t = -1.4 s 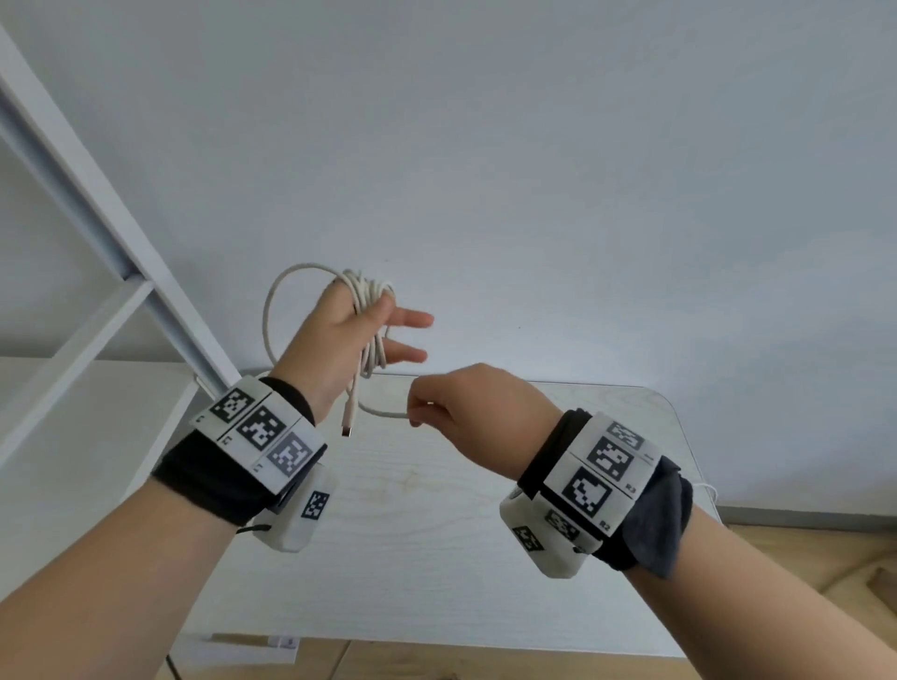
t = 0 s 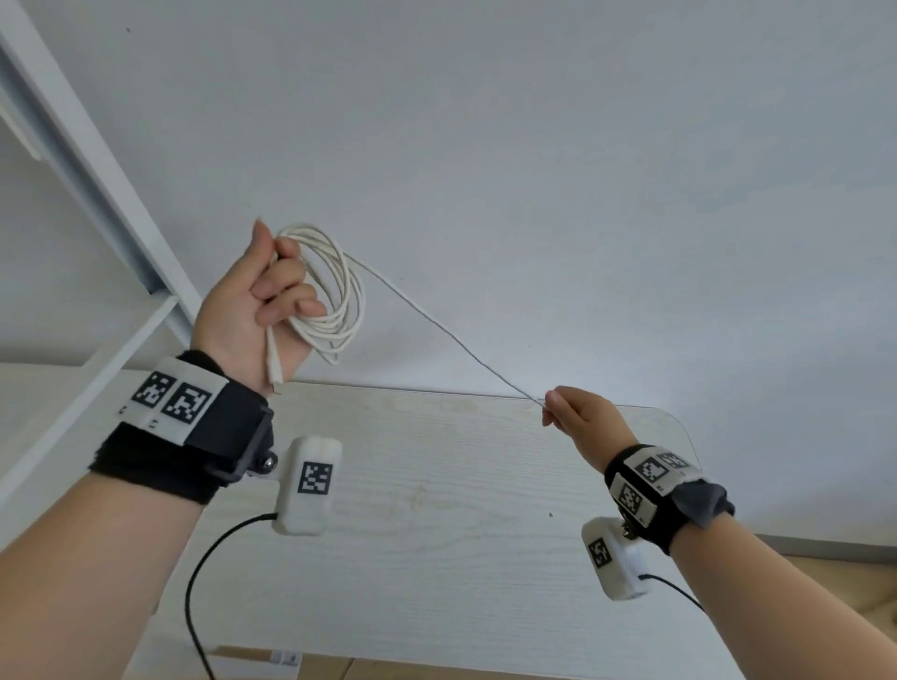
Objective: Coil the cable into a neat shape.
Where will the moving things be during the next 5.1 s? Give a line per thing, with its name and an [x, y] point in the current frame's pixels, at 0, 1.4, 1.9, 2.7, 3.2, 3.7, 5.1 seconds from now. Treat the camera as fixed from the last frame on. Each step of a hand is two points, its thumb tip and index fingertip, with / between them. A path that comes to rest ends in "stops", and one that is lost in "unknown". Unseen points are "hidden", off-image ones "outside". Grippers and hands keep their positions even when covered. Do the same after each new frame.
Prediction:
white cable: [328, 292] [430, 388] [438, 397] [315, 297] [350, 345] [412, 402] [366, 328]
left hand: [263, 223]/[286, 248] [433, 318]/[463, 377] [430, 342]/[420, 375] [261, 230]/[280, 254] [357, 289]/[371, 299] [419, 338]/[446, 360] [347, 266]/[353, 293]
right hand: [546, 396]/[549, 427] [430, 345]/[449, 329] [480, 340]/[504, 354] [515, 440]/[515, 460] [444, 443]/[427, 432] [447, 336]/[441, 340] [447, 455]/[433, 432]

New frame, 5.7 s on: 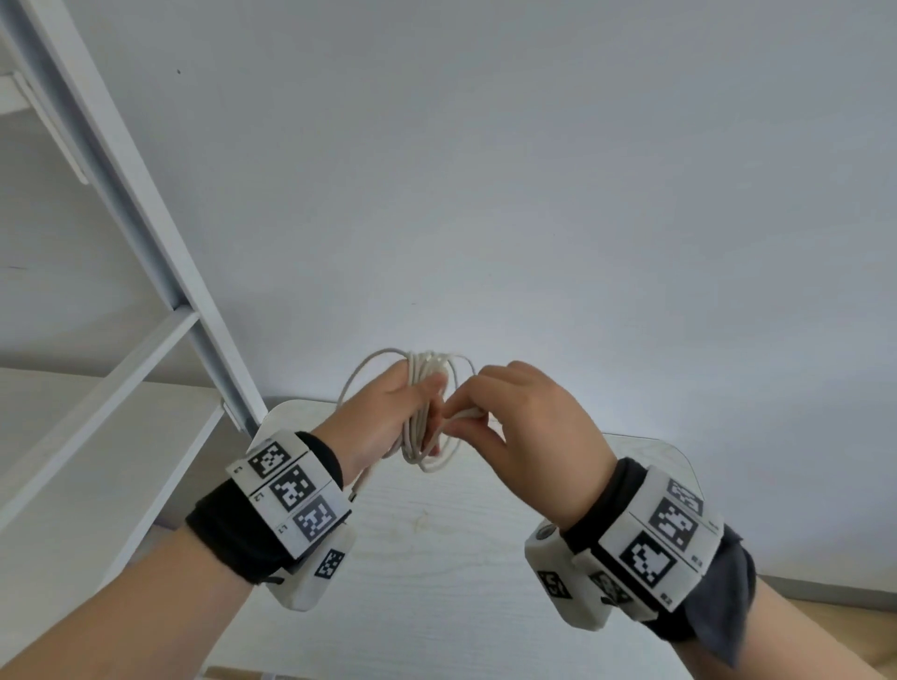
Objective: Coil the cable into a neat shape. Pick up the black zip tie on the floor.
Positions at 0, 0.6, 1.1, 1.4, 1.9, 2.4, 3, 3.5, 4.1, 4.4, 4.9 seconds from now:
white cable: [419, 409] [460, 502] [451, 515] [416, 560] outside outside outside outside outside outside outside
left hand: [444, 367]/[444, 399] [454, 362]/[479, 463] [468, 404]/[463, 436] [410, 471]/[423, 483] [341, 652]/[348, 650] outside outside outside outside outside outside
right hand: [444, 422]/[447, 427] [446, 412]/[444, 397] [468, 400]/[462, 410] [466, 441]/[449, 451] [394, 640]/[376, 650] outside outside outside outside outside outside

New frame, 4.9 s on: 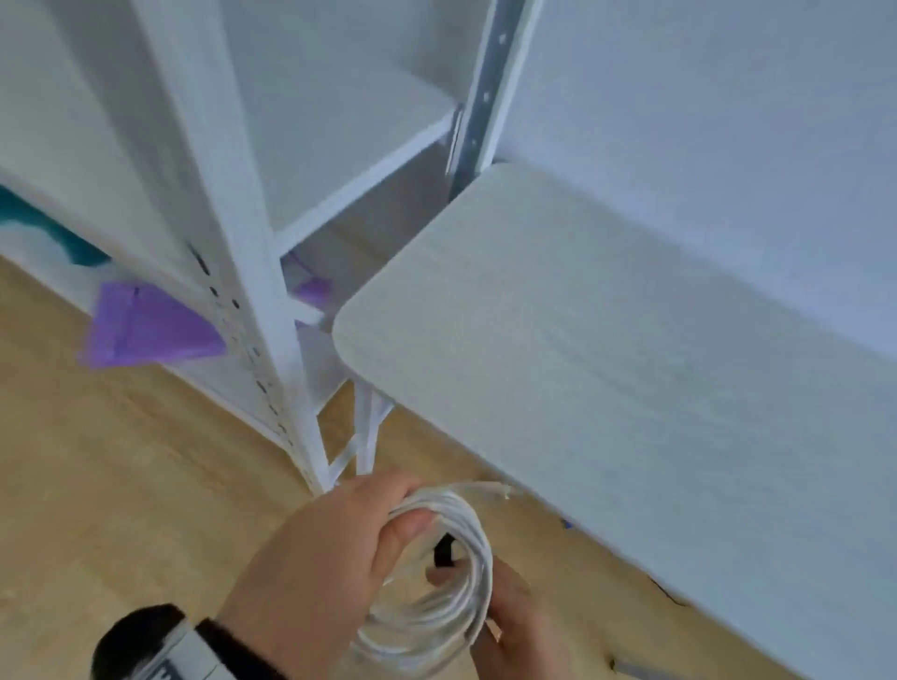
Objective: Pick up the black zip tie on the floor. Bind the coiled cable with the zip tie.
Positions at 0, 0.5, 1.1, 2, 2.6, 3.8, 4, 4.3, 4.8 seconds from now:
white cable: [435, 589] hidden hidden outside outside hidden hidden hidden outside
black zip tie: [444, 551] outside outside outside outside outside outside outside outside
right hand: [452, 608]/[429, 587] outside unknown

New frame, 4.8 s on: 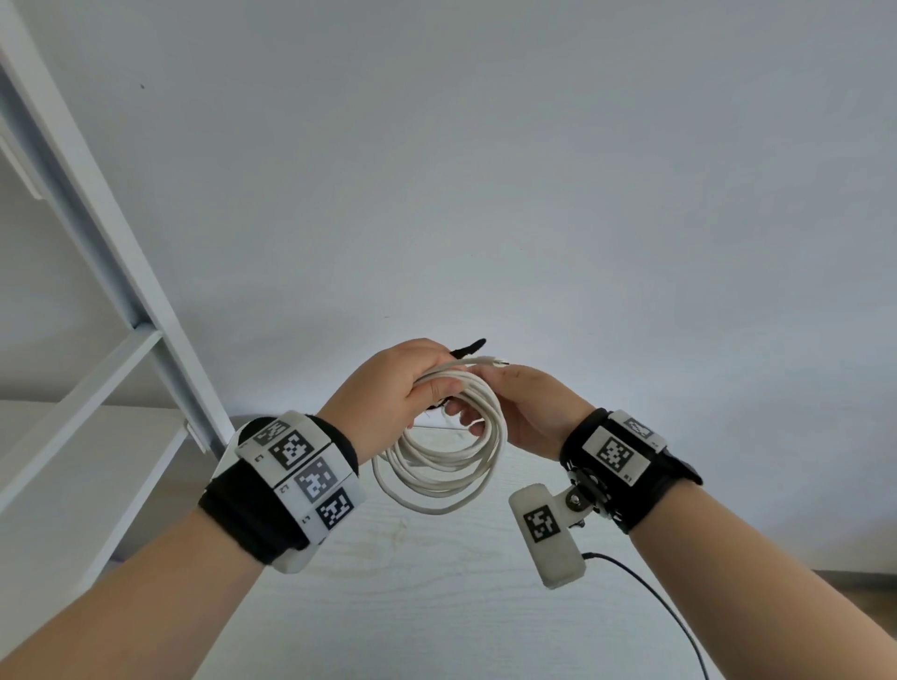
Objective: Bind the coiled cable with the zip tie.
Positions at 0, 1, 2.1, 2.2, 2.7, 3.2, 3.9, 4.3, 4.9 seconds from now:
white cable: [443, 449] [441, 451] [436, 447] [436, 449] [435, 472] [439, 466] [435, 480] [435, 481] [444, 484]
black zip tie: [465, 352] [457, 397] [453, 391] [453, 390] [452, 389] [461, 394] [458, 401] [458, 396] [473, 390]
left hand: [463, 375]/[470, 374] [459, 376]/[459, 376] [460, 369]/[462, 365] [463, 365]/[463, 362] [443, 390]/[444, 411] [455, 385]/[461, 397] [455, 398]/[449, 421] [455, 396]/[453, 419] [479, 391]/[456, 423]
right hand: [470, 370]/[443, 388] [466, 421]/[480, 353] [439, 424]/[432, 408] [440, 423]/[434, 404] [451, 411]/[449, 414] [480, 373]/[473, 374] [470, 395]/[460, 385] [466, 390]/[471, 392] [488, 378]/[471, 369]

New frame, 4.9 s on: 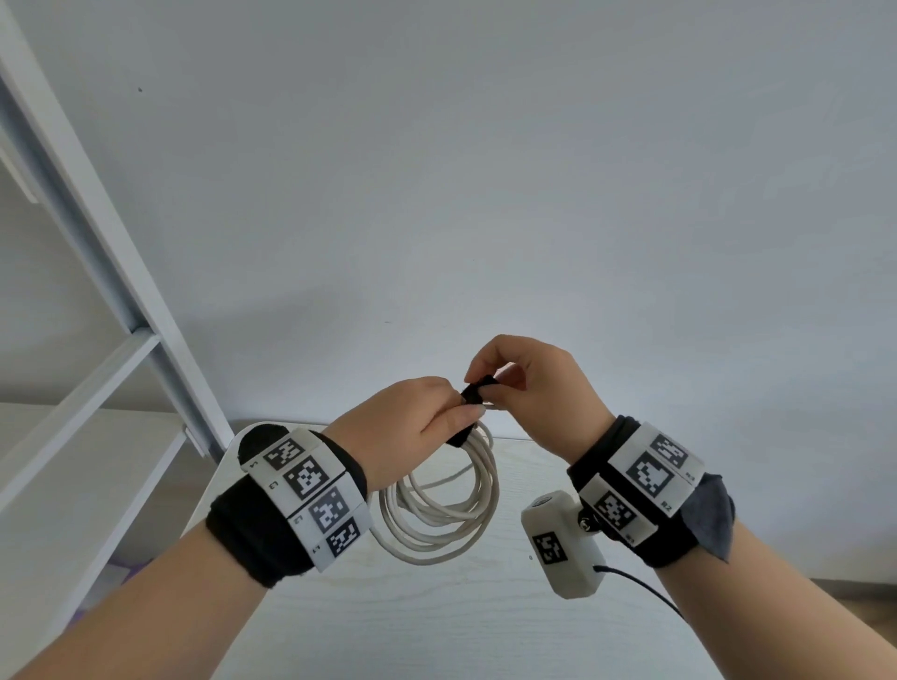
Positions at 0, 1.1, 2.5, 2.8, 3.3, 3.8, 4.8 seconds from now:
white cable: [442, 498] [442, 478] [450, 483] [455, 489] [448, 478] [459, 475] [436, 509]
black zip tie: [472, 401] [466, 384] [484, 417] [480, 412] [447, 396] [462, 396] [446, 450]
left hand: [478, 402]/[454, 434] [471, 404]/[457, 396] [497, 429]/[471, 425] [493, 422]/[465, 423] [456, 379]/[449, 372] [472, 399]/[456, 386] [457, 454]/[443, 445]
right hand: [487, 388]/[470, 380] [488, 362]/[469, 360] [462, 422]/[451, 423] [449, 429]/[443, 429] [452, 399]/[444, 421] [468, 361]/[455, 411] [446, 441]/[457, 446]

